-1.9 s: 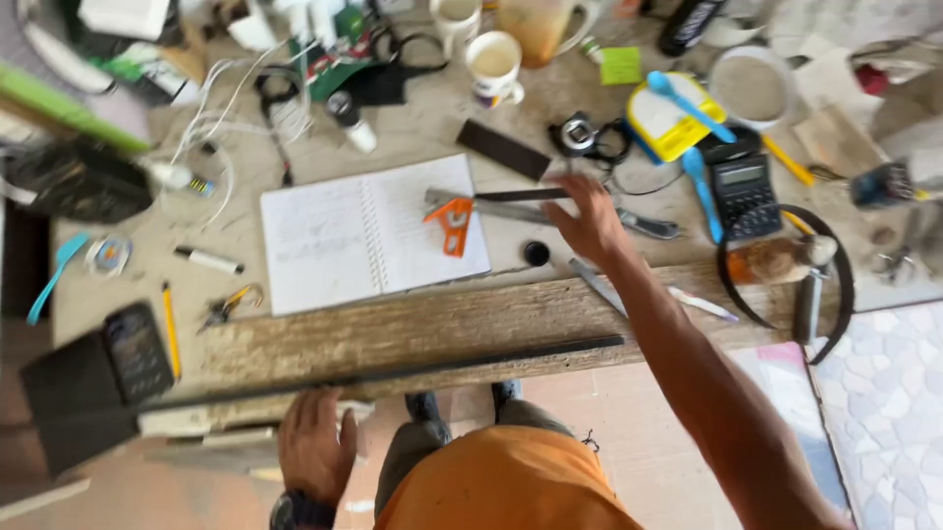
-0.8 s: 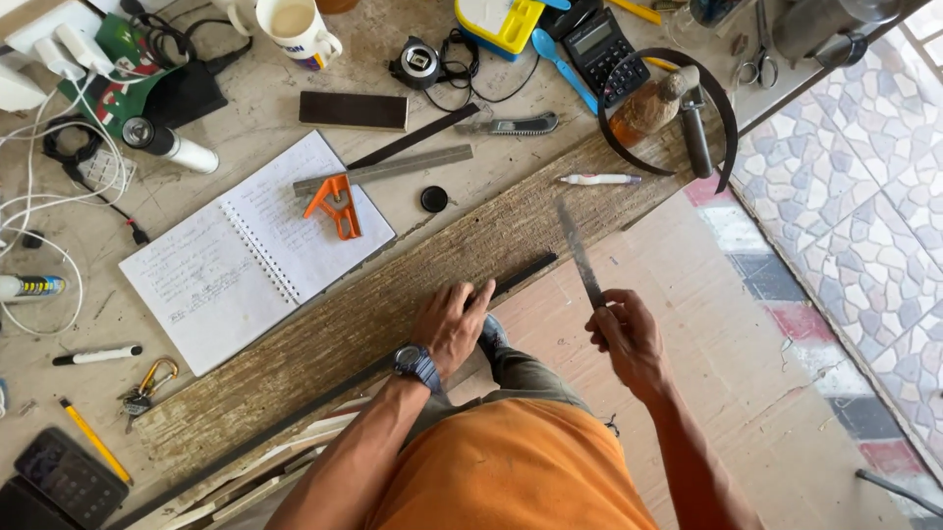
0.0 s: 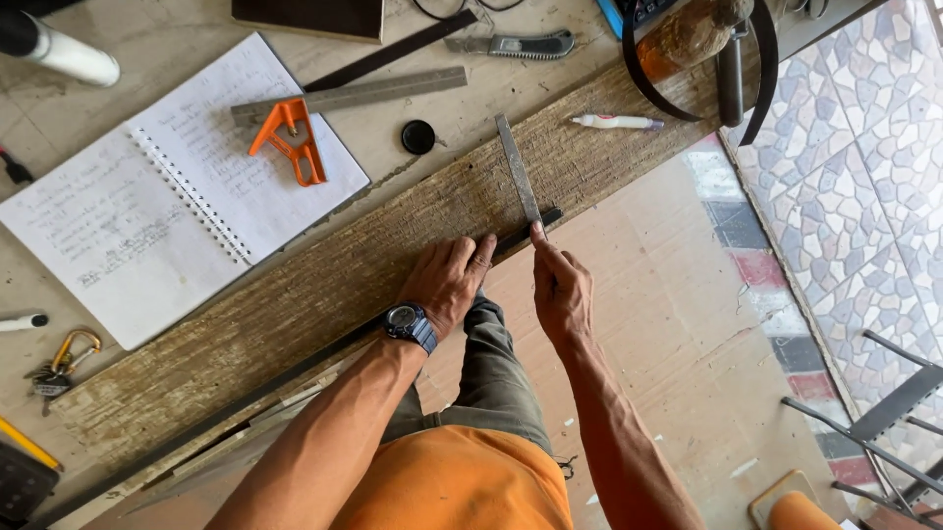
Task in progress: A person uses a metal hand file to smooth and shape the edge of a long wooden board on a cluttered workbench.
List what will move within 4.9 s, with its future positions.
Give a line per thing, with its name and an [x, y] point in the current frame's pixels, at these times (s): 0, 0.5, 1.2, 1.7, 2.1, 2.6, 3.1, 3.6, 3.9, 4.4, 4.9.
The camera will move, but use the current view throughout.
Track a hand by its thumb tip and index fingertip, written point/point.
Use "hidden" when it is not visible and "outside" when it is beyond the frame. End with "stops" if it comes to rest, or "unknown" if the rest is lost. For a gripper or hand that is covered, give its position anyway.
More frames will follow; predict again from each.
metal hand file with green handle: [530, 206] [536, 226] [547, 224] [587, 251] [583, 243] [556, 195] [551, 216] [569, 199] [566, 195] [568, 199] [520, 209]
long thin black strip: [273, 387] [269, 379] [271, 386] [286, 380] [289, 377] [301, 372] [310, 365] [308, 363] [304, 372] [282, 393] [268, 395]
left hand: [484, 269]/[491, 238] [487, 266]/[494, 234] [487, 263]/[491, 235] [489, 273]/[529, 231] [508, 260]/[547, 228] [501, 253]/[519, 231] [502, 254]/[522, 234] [506, 250]/[523, 228] [505, 254]/[514, 236] [496, 260]/[505, 227] [454, 296]/[443, 253]
right hand: [540, 256]/[531, 230] [549, 288]/[536, 265] [554, 280]/[541, 271] [590, 313]/[586, 283] [585, 298]/[586, 269] [567, 254]/[559, 225] [564, 268]/[556, 242] [578, 256]/[571, 231] [576, 246]/[569, 215] [575, 260]/[571, 228] [526, 260]/[514, 238]

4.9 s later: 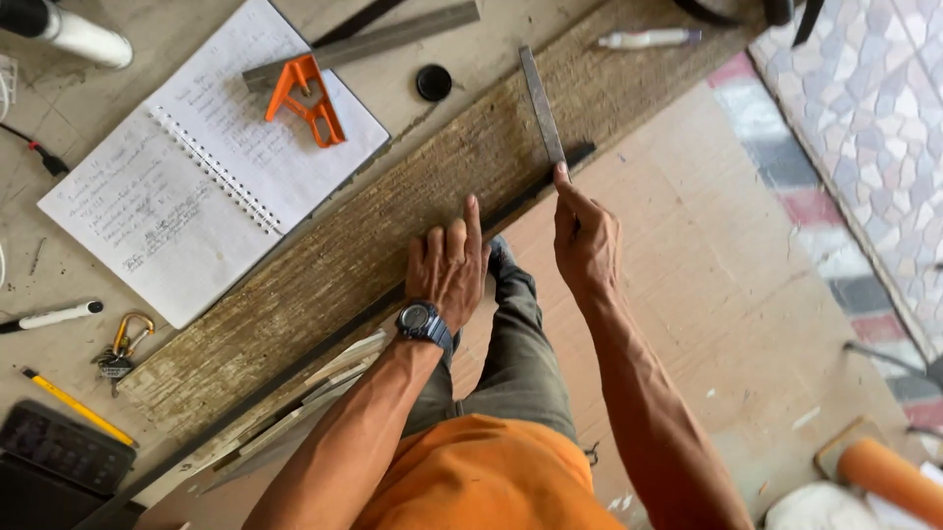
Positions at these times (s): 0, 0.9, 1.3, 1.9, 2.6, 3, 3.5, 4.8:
metal hand file with green handle: [551, 143] [508, 230] [514, 217] [552, 192] [517, 256] [427, 290] [434, 255] [448, 272]
long thin black strip: [312, 356] [323, 352] [322, 350] [321, 355] [291, 378] [286, 379] [292, 369] [291, 369]
left hand: [489, 246]/[473, 200] [484, 250]/[471, 205] [486, 247]/[473, 200] [484, 256]/[506, 221] [411, 296]/[434, 271] [397, 303]/[411, 283] [393, 299]/[401, 289] [395, 296]/[385, 315]
right hand: [562, 200]/[547, 178] [521, 290]/[508, 265] [536, 256]/[522, 247] [559, 247]/[547, 226] [550, 298]/[526, 266] [449, 339]/[438, 310] [442, 294]/[440, 281] [458, 328]/[445, 320]

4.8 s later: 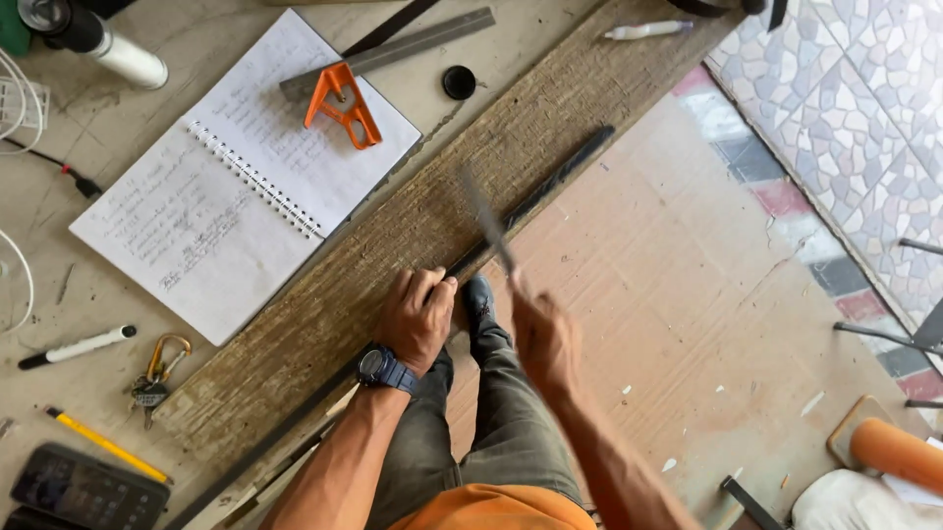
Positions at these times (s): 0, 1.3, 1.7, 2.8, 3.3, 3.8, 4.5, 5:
metal hand file with green handle: [501, 250] [589, 133] [591, 130] [577, 241] [494, 255] [490, 233] [505, 223] [579, 113]
long thin black strip: [361, 358] [385, 345] [383, 343] [387, 347] [415, 303] [423, 295] [420, 302] [424, 295]
left hand: [458, 275]/[448, 295] [508, 238]/[539, 195] [494, 258]/[533, 208] [460, 285]/[463, 261] [467, 255]/[456, 255] [466, 255]/[454, 270] [464, 258]/[452, 276] [465, 254]/[455, 267]
right hand: [518, 303]/[501, 299] [598, 186]/[592, 158] [601, 184]/[597, 156] [594, 289]/[586, 252] [526, 302]/[508, 281] [512, 275]/[494, 255] [525, 272]/[523, 252] [583, 164]/[574, 149]

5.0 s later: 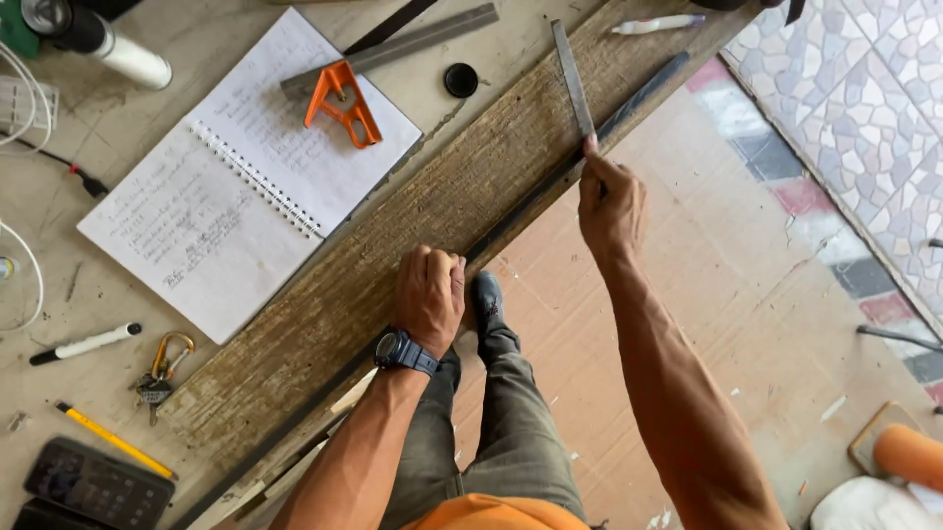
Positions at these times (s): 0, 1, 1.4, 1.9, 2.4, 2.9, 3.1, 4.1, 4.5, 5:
metal hand file with green handle: [581, 112] [568, 189] [626, 129] [687, 66] [584, 193] [422, 335] [445, 257] [407, 321] [450, 263] [477, 225]
long thin black strip: [420, 299] [440, 295] [444, 290] [450, 286] [451, 279] [402, 316] [399, 323] [394, 328] [395, 326] [403, 320]
left hand: [461, 257]/[451, 270] [470, 258]/[460, 274] [474, 262]/[463, 271] [474, 263]/[462, 268] [477, 256]/[468, 255] [395, 337]/[376, 328] [398, 338]/[377, 335] stops
right hand: [585, 165]/[575, 150] [579, 239]/[571, 228] [650, 180]/[633, 160] [710, 111]/[693, 136] [611, 256]/[604, 224] [455, 380]/[436, 354] [470, 312]/[453, 300] [423, 369]/[427, 374] [468, 316]/[474, 316] [486, 271]/[494, 301]

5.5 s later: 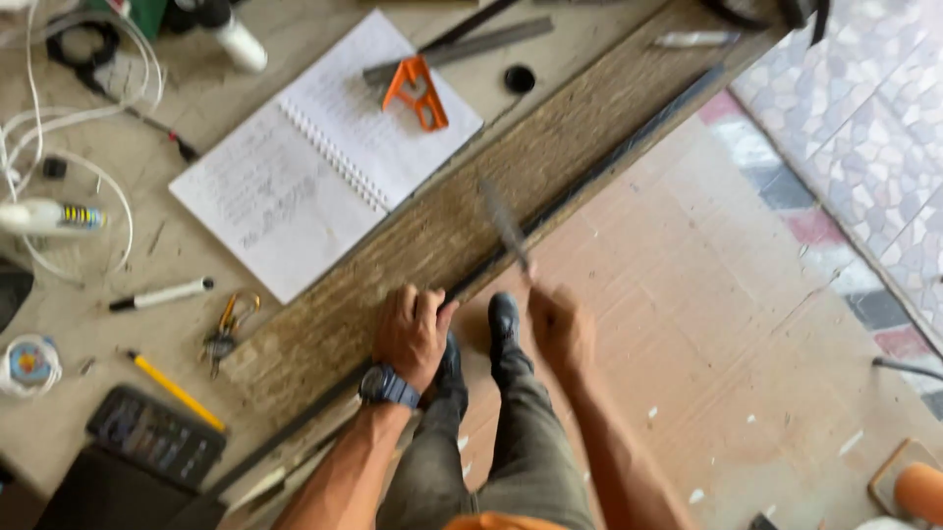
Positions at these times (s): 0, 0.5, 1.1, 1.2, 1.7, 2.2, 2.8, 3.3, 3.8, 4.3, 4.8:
metal hand file with green handle: [516, 247] [605, 137] [565, 217] [508, 297] [617, 340] [625, 311] [647, 305] [644, 337] [671, 334] [623, 258] [510, 256]
long thin black strip: [451, 294] [464, 287] [469, 287] [472, 282] [476, 277] [476, 273] [469, 288] [495, 276] [530, 245] [568, 198] [555, 200]
left hand: [459, 303]/[438, 301] [463, 302]/[439, 304] [464, 305]/[443, 303] [464, 306]/[445, 299] [516, 265]/[543, 217] [549, 228]/[595, 176] [432, 325]/[430, 302] [479, 292]/[483, 273] [519, 244]/[522, 225] [511, 256]/[502, 223] [486, 271]/[465, 263]
right hand: [534, 297]/[541, 317] [609, 185]/[599, 199] [578, 267]/[573, 280] [528, 342]/[518, 318] [626, 392]/[630, 361] [632, 366]/[636, 333] [664, 338]/[630, 307] [667, 373]/[625, 333] [691, 367]/[651, 330] [628, 318]/[633, 281] [539, 302]/[522, 276]

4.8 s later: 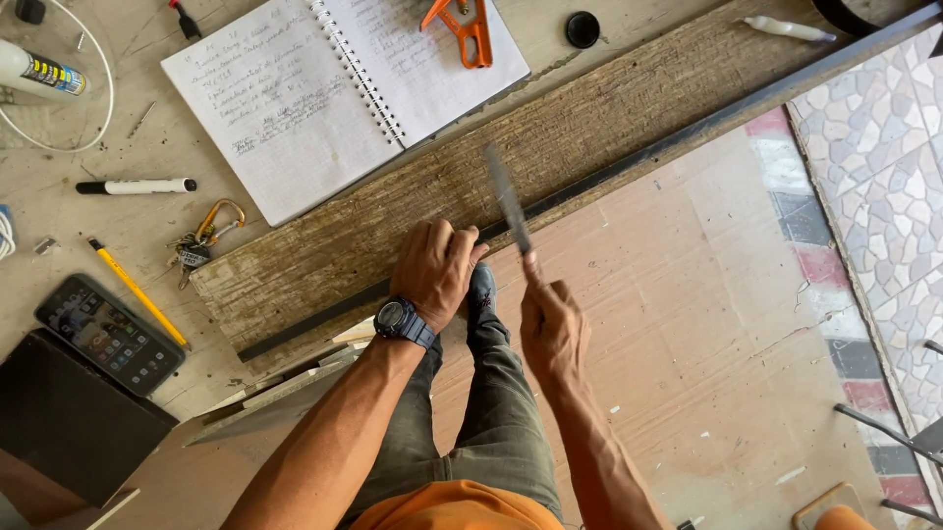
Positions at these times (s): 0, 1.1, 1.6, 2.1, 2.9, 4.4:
metal hand file with green handle: [520, 236] [520, 238] [559, 173] [564, 224] [577, 170] [585, 216]
long thin black strip: [584, 187] [578, 189] [577, 196] [582, 194] [584, 191] [565, 200]
right hand: [538, 291]/[528, 260] [528, 298]/[518, 286] [568, 234]/[561, 201] [579, 278]/[563, 262] [583, 223]/[577, 189] [601, 265]/[586, 244]

